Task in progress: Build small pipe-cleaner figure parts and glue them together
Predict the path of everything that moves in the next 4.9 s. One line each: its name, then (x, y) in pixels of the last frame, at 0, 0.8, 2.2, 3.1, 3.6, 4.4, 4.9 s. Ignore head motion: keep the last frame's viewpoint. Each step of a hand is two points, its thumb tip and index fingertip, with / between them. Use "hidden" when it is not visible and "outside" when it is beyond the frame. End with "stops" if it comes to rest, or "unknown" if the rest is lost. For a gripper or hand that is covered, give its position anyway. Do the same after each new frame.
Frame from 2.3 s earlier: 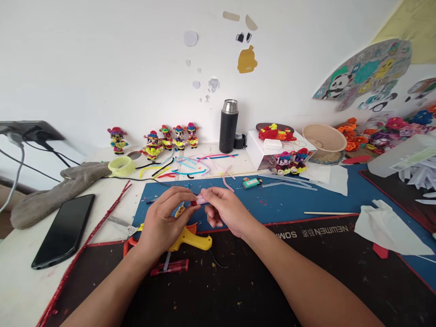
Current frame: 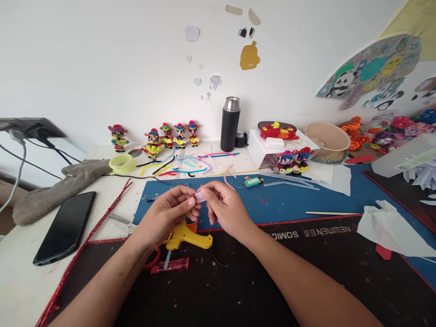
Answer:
small pink and red pipe-cleaner piece: (199, 196) (198, 198) (198, 196) (197, 193) (197, 192) (192, 187) (184, 184)
left hand: (198, 199)/(197, 197) (195, 198)/(195, 198) (204, 201)/(198, 198) (199, 199)/(194, 192) (199, 199)/(194, 191) (192, 192)/(188, 184) (179, 182)/(177, 182)
right hand: (201, 188)/(201, 196) (200, 189)/(200, 197) (202, 188)/(202, 197) (199, 190)/(198, 191) (199, 187)/(197, 190) (202, 185)/(201, 192) (206, 209)/(207, 208)

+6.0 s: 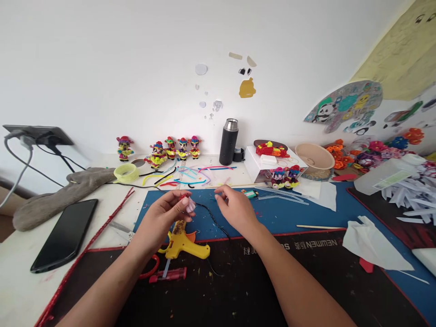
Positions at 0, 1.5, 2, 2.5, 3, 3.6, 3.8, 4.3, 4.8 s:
small pink and red pipe-cleaner piece: (189, 205) (197, 207) (197, 208) (196, 208) (197, 210) (196, 205) (192, 202) (192, 205) (196, 203)
left hand: (191, 197)/(192, 196) (201, 206)/(196, 204) (203, 208)/(195, 206) (203, 209)/(195, 207) (204, 210)/(196, 208) (201, 207)/(199, 196) (195, 203)/(191, 195) (196, 203)/(189, 201) (192, 203)/(193, 193)
right hand: (217, 196)/(214, 193) (199, 202)/(198, 205) (200, 202)/(199, 207) (200, 202)/(199, 207) (199, 202)/(202, 208) (202, 198)/(200, 206) (199, 201)/(196, 203) (196, 204)/(198, 210) (202, 199)/(205, 212)

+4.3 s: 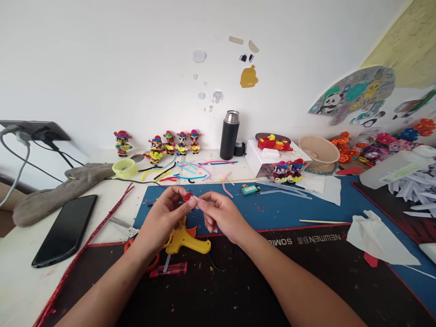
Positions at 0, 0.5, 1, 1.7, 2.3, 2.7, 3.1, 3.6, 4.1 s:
small pink and red pipe-cleaner piece: (191, 200) (195, 198) (195, 195) (196, 197) (195, 199) (198, 198) (198, 197) (197, 209) (198, 211)
left hand: (196, 198)/(188, 196) (191, 198)/(192, 188) (193, 198)/(189, 196) (192, 196)/(195, 195) (196, 204)/(197, 191) (199, 202)/(197, 195) (198, 202)/(196, 194) (168, 180)/(167, 175) (115, 170)/(119, 176)
right hand: (195, 199)/(198, 205) (201, 194)/(205, 208) (204, 190)/(201, 201) (197, 198)/(195, 204) (199, 195)/(198, 200) (198, 196)/(198, 199) (196, 198)/(199, 203) (197, 208)/(202, 211) (198, 212)/(204, 210)

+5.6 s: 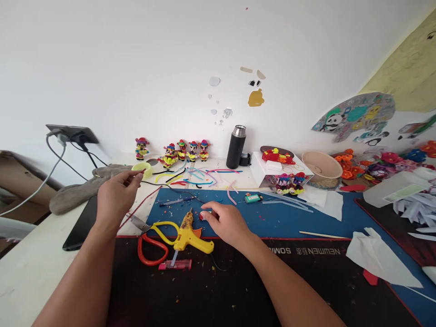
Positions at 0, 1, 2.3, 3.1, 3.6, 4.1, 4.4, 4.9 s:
yellow hot glue gun: (187, 238) (186, 238) (187, 228) (224, 188) (223, 189) (226, 189) (223, 194) (220, 194)
long red pipe cleaner: (135, 212) (135, 212) hidden (172, 226) (182, 240) (175, 229) stops
long red pipe cleaner: (146, 183) (129, 161) (107, 204) (111, 200) stops
left hand: (141, 175)/(141, 175) (125, 168)/(127, 159) (156, 181)/(156, 184) (196, 205)/(193, 208) (210, 217)/(207, 222) (194, 198)/(192, 202) (190, 191)/(187, 193) (190, 190)/(187, 193)
right hand: (203, 213)/(201, 209) (187, 253)/(186, 230) (190, 238)/(187, 220) (228, 184)/(224, 189) (229, 183)/(226, 194) (231, 185)/(225, 192) (228, 188)/(223, 201) (225, 191)/(223, 205)

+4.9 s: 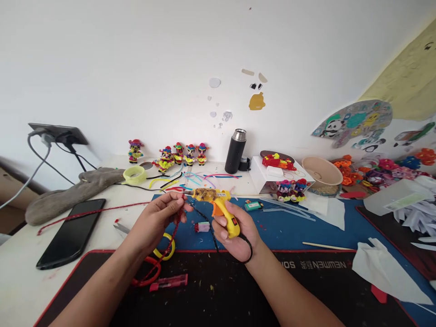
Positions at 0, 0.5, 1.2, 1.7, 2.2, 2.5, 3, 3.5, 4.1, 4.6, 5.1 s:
yellow hot glue gun: (220, 204) (215, 217) (215, 212) (218, 208) stops
long red pipe cleaner: (167, 249) (165, 253) (167, 252) (168, 252) (169, 252) (169, 253) (169, 255) stops
right hand: (226, 202)/(223, 217) (220, 203)/(220, 233) (225, 198)/(214, 222) (225, 196)/(228, 233) (223, 200)/(210, 217) (222, 198)/(209, 215) (214, 206)/(207, 224) (212, 208)/(209, 229) stops

